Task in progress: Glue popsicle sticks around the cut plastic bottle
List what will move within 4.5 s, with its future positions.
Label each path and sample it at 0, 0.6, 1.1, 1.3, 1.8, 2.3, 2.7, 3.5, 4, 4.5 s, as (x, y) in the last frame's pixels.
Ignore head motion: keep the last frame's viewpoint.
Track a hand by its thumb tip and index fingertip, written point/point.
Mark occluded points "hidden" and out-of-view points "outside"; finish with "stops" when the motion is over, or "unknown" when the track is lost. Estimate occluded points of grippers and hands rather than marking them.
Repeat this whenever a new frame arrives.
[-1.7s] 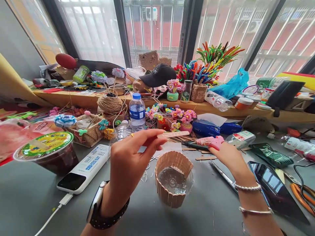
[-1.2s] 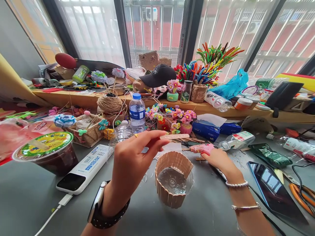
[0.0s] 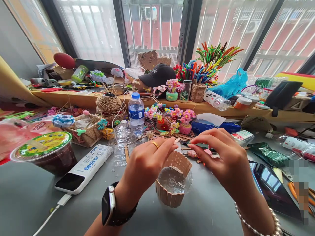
wooden popsicle stick: (176, 141) (182, 145) (183, 144) (184, 143) (185, 143) (214, 130) (213, 132) (203, 145) (266, 120) (283, 120)
left hand: (175, 149)/(176, 141) (176, 156)/(184, 145) (177, 159)/(186, 148) (175, 158)/(185, 148) (176, 153)/(182, 141) (176, 153)/(173, 153) (168, 144)/(162, 154) (152, 127)/(146, 141) (145, 144)/(143, 150) (138, 136)/(130, 145)
right hand: (194, 146)/(193, 146) (188, 151)/(186, 150) (188, 151)/(186, 150) (187, 152)/(186, 151) (192, 147)/(191, 147) (220, 133)/(225, 132) (222, 131)/(227, 131) (212, 144)/(217, 142) (280, 123)/(291, 131) (309, 121)/(308, 141)

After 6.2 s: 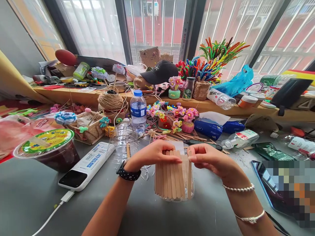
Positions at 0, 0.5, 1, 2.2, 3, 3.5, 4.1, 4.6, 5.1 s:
cut plastic bottle covered with sticks: (174, 176) (174, 177) (173, 178) (174, 177) (174, 178) (174, 178) (173, 177) (171, 169) (170, 167)
wooden popsicle stick: (190, 174) (188, 176) (186, 176) (186, 176) (186, 176) (186, 177) (185, 176) (183, 170) (180, 166)
left hand: (184, 163)/(165, 158) (184, 165)/(166, 160) (184, 166)/(167, 160) (186, 165)/(168, 160) (185, 165)/(168, 161) (185, 165)/(167, 160) (183, 163)/(165, 158) (177, 152)/(162, 153) (175, 150)/(167, 155)
right hand: (190, 160)/(196, 162) (186, 161)/(194, 162) (185, 161)/(193, 162) (183, 160)/(191, 162) (183, 161)/(190, 162) (182, 161)/(190, 162) (181, 160)/(188, 163) (184, 160)/(183, 144) (182, 192)/(174, 138)

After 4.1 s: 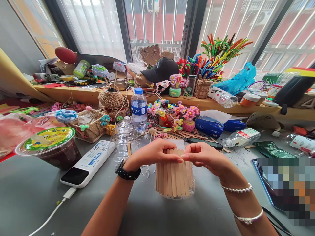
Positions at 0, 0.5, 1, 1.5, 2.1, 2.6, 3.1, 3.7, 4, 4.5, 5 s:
cut plastic bottle covered with sticks: (175, 175) (173, 167) (172, 165) (171, 165) (172, 166) (161, 136) (159, 124) (170, 124) (177, 130) (194, 146) (196, 142)
wooden popsicle stick: (186, 174) (184, 168) (181, 163) (180, 163) (180, 164) (165, 132) (162, 122) (183, 141) (198, 158) (215, 175) (213, 171)
left hand: (185, 161)/(166, 156) (179, 150)/(163, 151) (176, 148)/(168, 153) (177, 148)/(176, 153) (178, 148)/(171, 154) (155, 125)/(146, 134) (153, 121)/(144, 130) (186, 144)/(176, 149) (200, 166)/(191, 168) (209, 190)/(205, 188) (206, 181)/(199, 182)
right hand: (182, 158)/(189, 161) (186, 158)/(185, 142) (183, 189)/(175, 136) (182, 188)/(175, 136) (185, 189)/(177, 135) (209, 129)/(214, 136) (194, 135)/(196, 144) (189, 142)/(193, 151) (193, 149)/(195, 149) (205, 157)/(198, 125) (203, 156)/(201, 123)

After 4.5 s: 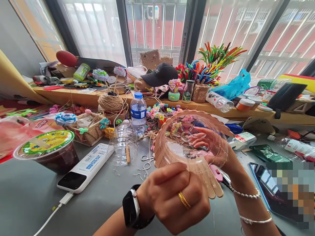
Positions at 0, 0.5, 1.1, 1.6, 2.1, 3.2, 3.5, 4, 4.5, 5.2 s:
cut plastic bottle covered with sticks: (192, 149) (194, 146) (190, 141) (182, 129) (178, 132) (177, 134) (174, 134) (176, 143) (174, 148) (147, 136)
wooden popsicle stick: (212, 178) (210, 174) (207, 168) (188, 134) (179, 134) (177, 137) (174, 137) (180, 146) hidden hidden
left hand: (206, 192)/(202, 190) (203, 184)/(197, 185) (199, 172)/(196, 176) (183, 141)/(176, 145) (172, 132)/(173, 140) (162, 132)/(163, 148) (170, 132)/(164, 143) (180, 138)/(170, 149) (185, 154)/(168, 157) (156, 139)/(142, 144)
right hand: (203, 160)/(196, 129) (201, 159)/(199, 127) (198, 156)/(197, 126) (199, 141)/(195, 125) (197, 136)/(190, 129) (192, 136)/(187, 131) (190, 138)/(186, 138) (188, 141)/(190, 144) (219, 129)/(219, 131) (233, 127)/(234, 131)

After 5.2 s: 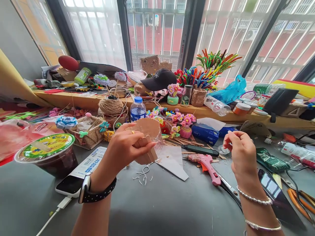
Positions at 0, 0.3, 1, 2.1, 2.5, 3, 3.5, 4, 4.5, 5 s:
cut plastic bottle covered with sticks: (147, 140) (181, 173) (186, 191) stops
left hand: (155, 143)/(142, 148) (189, 189)/(172, 183) (163, 146)/(157, 151) (177, 151)/(178, 153) (168, 142)/(167, 143) (176, 149)/(175, 144) (175, 148)/(175, 142) unknown
right hand: (228, 131)/(230, 135) (213, 133)/(216, 144) (191, 153)/(195, 156) (187, 149)/(182, 154) (198, 143)/(202, 147) (201, 140)/(205, 147) (200, 141)/(203, 147) (203, 140)/(207, 146) stops

